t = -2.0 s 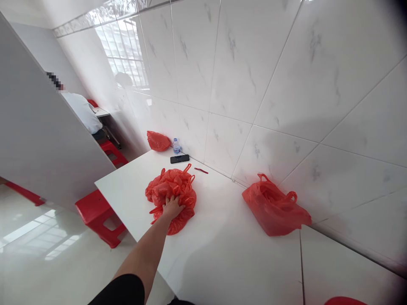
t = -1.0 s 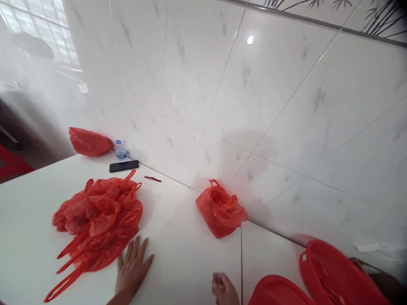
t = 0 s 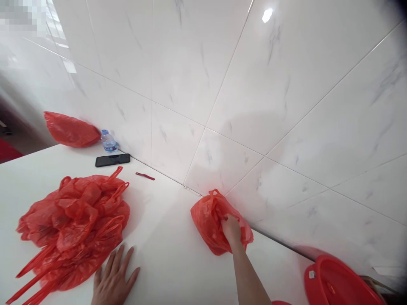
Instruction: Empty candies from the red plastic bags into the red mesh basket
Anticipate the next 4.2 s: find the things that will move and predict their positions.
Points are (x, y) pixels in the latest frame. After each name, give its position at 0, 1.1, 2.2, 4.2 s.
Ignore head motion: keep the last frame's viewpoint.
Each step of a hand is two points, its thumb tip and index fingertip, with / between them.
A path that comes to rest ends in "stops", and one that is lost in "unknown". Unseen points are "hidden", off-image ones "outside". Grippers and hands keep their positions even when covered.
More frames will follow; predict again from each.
red plastic bag stuffed with bags: (218, 222) (220, 220) (220, 221) (203, 207)

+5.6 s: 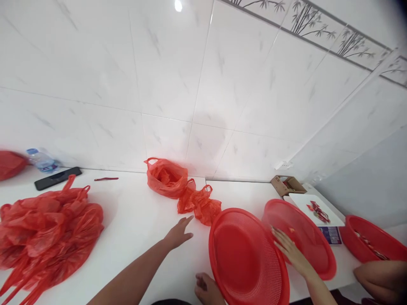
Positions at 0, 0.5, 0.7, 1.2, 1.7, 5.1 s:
small red plastic bag: (207, 210) (205, 213) (200, 251) (175, 235) (174, 242) hidden
left hand: (189, 236)/(190, 217) (195, 238)/(196, 227) (176, 260)/(184, 246) (146, 224)/(150, 217) (144, 254)/(140, 260) unknown

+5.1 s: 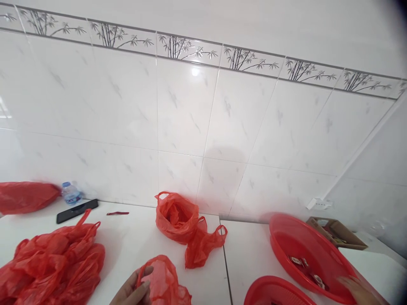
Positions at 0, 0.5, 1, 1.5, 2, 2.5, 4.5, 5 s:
small red plastic bag: hidden (161, 301) (171, 299) (183, 301) (186, 295) (187, 295) outside outside
handful of red wrapped candies: hidden hidden outside (181, 302) (191, 296) (191, 297) outside outside

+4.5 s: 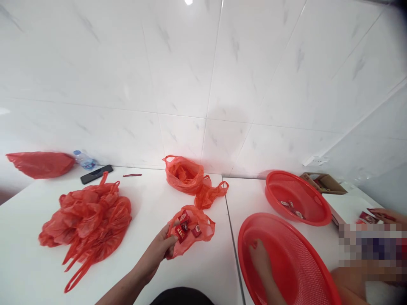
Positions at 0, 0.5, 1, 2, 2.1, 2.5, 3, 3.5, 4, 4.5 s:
small red plastic bag: (191, 228) (188, 229) (187, 229) (186, 230) (192, 232) (184, 240) (193, 245) (188, 279) (199, 282) (189, 270)
handful of red wrapped candies: (192, 226) (190, 226) (189, 230) (184, 232) (183, 233) (181, 234) hidden hidden hidden hidden
handful of small wrapped candies: (181, 231) (174, 230) (173, 231) (168, 235) (167, 236) (165, 238) hidden hidden hidden hidden
left hand: (179, 238)/(181, 222) (177, 240)/(181, 221) (174, 235)/(178, 219) (182, 238)/(191, 219) (174, 229)/(183, 213) (163, 231)/(172, 214) (170, 243)/(169, 249) (182, 264)/(189, 260) (187, 276)/(192, 275) (180, 245)/(178, 247)
right hand: (250, 238)/(251, 238) (205, 232)/(206, 220) (210, 225)/(211, 227) (211, 256)/(209, 249) (212, 250)/(216, 250) (217, 241)/(224, 248) (220, 225)/(220, 234) (182, 261)/(184, 272) (190, 240)/(188, 259) (194, 253)/(186, 255)

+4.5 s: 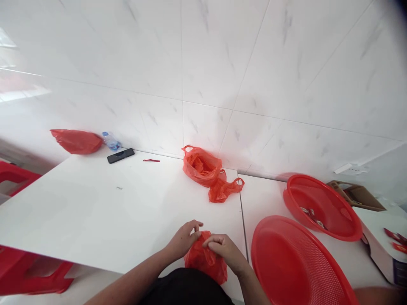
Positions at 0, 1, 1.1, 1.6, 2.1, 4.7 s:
small red plastic bag: (206, 258) (204, 248) (203, 250) (204, 253) (145, 215) (140, 195)
small red plastic bag: (223, 188) (223, 188) (223, 188) (223, 188) (223, 188) (205, 238)
left hand: (197, 233)/(196, 235) (172, 245)/(172, 246) (168, 255)/(167, 255) (195, 270)/(203, 234) (142, 215)/(149, 213) (184, 221)/(185, 224)
right hand: (212, 244)/(203, 244) (227, 234)/(231, 236) unknown

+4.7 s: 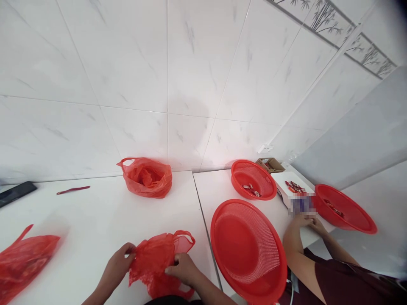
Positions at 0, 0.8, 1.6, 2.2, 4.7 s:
small red plastic bag: (158, 263) (154, 263) (173, 238) (159, 247) (164, 252)
left hand: (134, 254)/(137, 256) (129, 255)/(131, 254) (166, 250)/(167, 235) (130, 235)/(129, 238) (138, 249)/(139, 251)
right hand: (167, 274)/(170, 273) (171, 260)/(169, 261) (163, 238)/(158, 239) (178, 237)/(179, 235) unknown

